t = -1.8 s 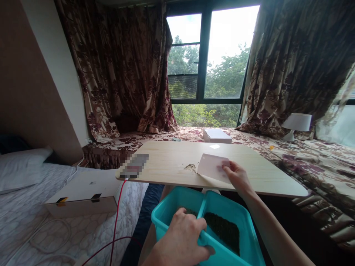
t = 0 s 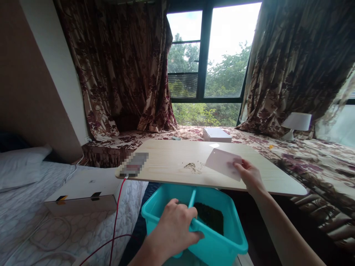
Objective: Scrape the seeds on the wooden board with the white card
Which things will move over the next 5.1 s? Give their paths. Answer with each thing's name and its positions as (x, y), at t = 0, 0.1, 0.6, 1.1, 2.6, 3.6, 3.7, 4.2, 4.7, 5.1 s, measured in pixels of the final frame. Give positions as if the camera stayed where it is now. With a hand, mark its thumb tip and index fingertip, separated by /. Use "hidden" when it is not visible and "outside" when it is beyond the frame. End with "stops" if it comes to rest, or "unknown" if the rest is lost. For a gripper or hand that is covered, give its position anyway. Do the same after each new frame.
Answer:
white plastic card: (223, 163) (223, 163) (219, 163) (219, 167) (216, 172) (216, 174) (212, 175) (215, 164) (210, 165) (211, 165)
teal two-compartment tub: (192, 222) (200, 225) (208, 226) (213, 226) (211, 219) (211, 220) (211, 218) (197, 217) (184, 221) (184, 222)
left hand: (202, 235)/(194, 224) (209, 241)/(201, 227) (217, 243)/(206, 228) (224, 242)/(211, 225) (224, 244)/(211, 226) (223, 242)/(211, 225) (222, 241)/(211, 224) (195, 230)/(197, 230) (193, 249)/(186, 234) (194, 246)/(185, 237)
right hand: (233, 162)/(231, 159) (231, 161)/(230, 159) (227, 162)/(226, 160) (228, 166)/(227, 163) (224, 170)/(223, 167) (225, 171)/(224, 168) (222, 173)/(220, 170) (225, 162)/(222, 160) (218, 161)/(216, 160) (220, 161)/(218, 161)

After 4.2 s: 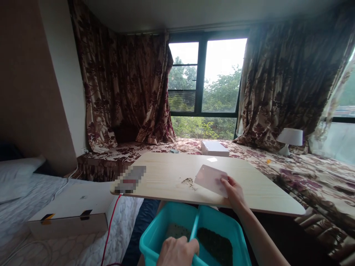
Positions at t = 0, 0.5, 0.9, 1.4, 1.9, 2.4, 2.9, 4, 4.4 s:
teal two-compartment tub: (194, 239) (180, 245) (180, 245) (174, 245) stops
left hand: (191, 256)/(194, 255) outside/(182, 260) outside/(181, 264) outside/(178, 258) outside/(179, 259) stops
right hand: (221, 177)/(219, 175) (215, 177)/(213, 175) (217, 176)/(215, 176) (220, 179)/(217, 177) (218, 177)/(216, 175) (216, 176)/(214, 175) stops

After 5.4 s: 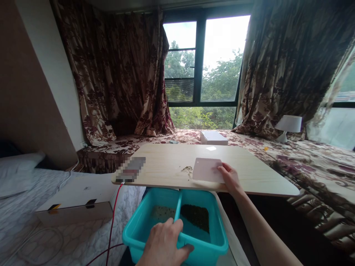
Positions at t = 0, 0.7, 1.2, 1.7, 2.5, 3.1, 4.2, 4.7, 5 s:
white plastic card: (208, 170) (204, 170) (200, 174) (201, 170) (215, 172) (215, 173) (213, 174) (209, 180) (211, 172)
teal two-compartment tub: (176, 225) (176, 225) (175, 226) (168, 224) (203, 224) (199, 222) (203, 222) stops
left hand: (186, 245)/(180, 238) (186, 243)/(179, 235) (182, 241)/(177, 233) (177, 235)/(171, 230) (208, 248)/(202, 244) (210, 248)/(198, 238) (218, 247)/(204, 234) stops
right hand: (218, 167)/(215, 165) (213, 167)/(209, 165) (209, 169)/(206, 167) (212, 167)/(209, 165) (224, 169)/(223, 166) (224, 170)/(222, 168) (222, 172)/(220, 169) (218, 175)/(216, 171) (220, 170)/(219, 167)

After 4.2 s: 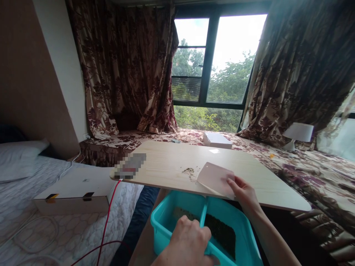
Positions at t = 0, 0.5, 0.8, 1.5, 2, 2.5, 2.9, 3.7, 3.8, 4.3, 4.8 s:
white plastic card: (216, 180) (212, 185) (215, 177) (210, 180) (217, 172) (208, 171) (208, 171) (207, 172) (208, 171) (207, 171) (204, 172)
teal two-compartment tub: (203, 231) (203, 232) (202, 234) (203, 234) (192, 233) (182, 231) (179, 232) (176, 235) (176, 235) (176, 234) (166, 231)
left hand: (219, 262)/(204, 244) (220, 265)/(204, 244) (220, 263)/(205, 244) (221, 264)/(205, 244) (205, 262)/(193, 245) (189, 263)/(182, 248) (188, 263)/(180, 250) (186, 264)/(178, 251) (186, 264)/(178, 252) (186, 262)/(178, 250) (174, 247)/(168, 243)
right hand: (227, 178)/(224, 174) (223, 181)/(219, 177) (225, 176)/(223, 172) (219, 178)/(217, 175) (227, 171)/(225, 169) (218, 169)/(215, 168) (218, 168)/(215, 166) (217, 169)/(215, 167) (218, 168)/(215, 166) (216, 168)/(213, 166) (214, 168)/(211, 166)

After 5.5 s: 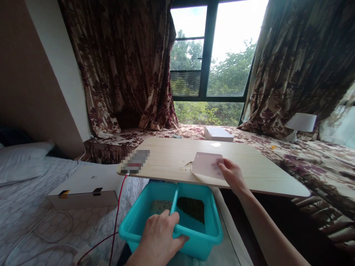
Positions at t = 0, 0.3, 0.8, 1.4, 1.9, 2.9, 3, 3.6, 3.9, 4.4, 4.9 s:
white plastic card: (209, 166) (208, 165) (208, 164) (207, 161) (206, 164) (205, 164) (207, 163) (193, 167) (201, 162) (198, 170) (206, 161)
teal two-compartment tub: (172, 219) (172, 219) (172, 219) (171, 218) (172, 217) (172, 218) (172, 217) (159, 216) (159, 217) (160, 217) (174, 219)
left hand: (181, 233)/(175, 231) (180, 234)/(175, 230) (181, 235)/(175, 231) (180, 232)/(175, 230) (182, 235)/(177, 231) (181, 236)/(175, 231) (181, 236)/(176, 231) (169, 220)/(160, 221) (168, 221)/(160, 222) (168, 222)/(160, 222) (182, 234)/(174, 229)
right hand: (217, 162)/(214, 161) (217, 162)/(214, 160) (217, 160)/(214, 158) (215, 158)/(213, 157) (216, 161)/(213, 160) (214, 161)/(211, 160) (216, 160)/(213, 159) (203, 163)/(200, 162) (211, 159)/(208, 157) (207, 164)/(204, 163) (215, 159)/(212, 158)

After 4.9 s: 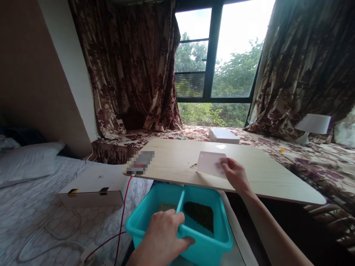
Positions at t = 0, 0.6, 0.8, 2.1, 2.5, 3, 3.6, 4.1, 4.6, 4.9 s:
white plastic card: (212, 164) (209, 164) (209, 168) (219, 162) (218, 161) (214, 164) (214, 165) (214, 165) stops
teal two-compartment tub: (180, 222) (178, 220) (178, 218) (202, 222) stops
left hand: (188, 239)/(180, 233) (186, 238)/(179, 231) (186, 237)/(179, 231) (212, 252)/(202, 240) stops
right hand: (221, 162)/(218, 160) (218, 161)/(215, 160) (218, 164)/(215, 164) (228, 160)/(225, 158) (225, 159)/(223, 158) (223, 161)/(221, 159) (223, 162)/(220, 160) stops

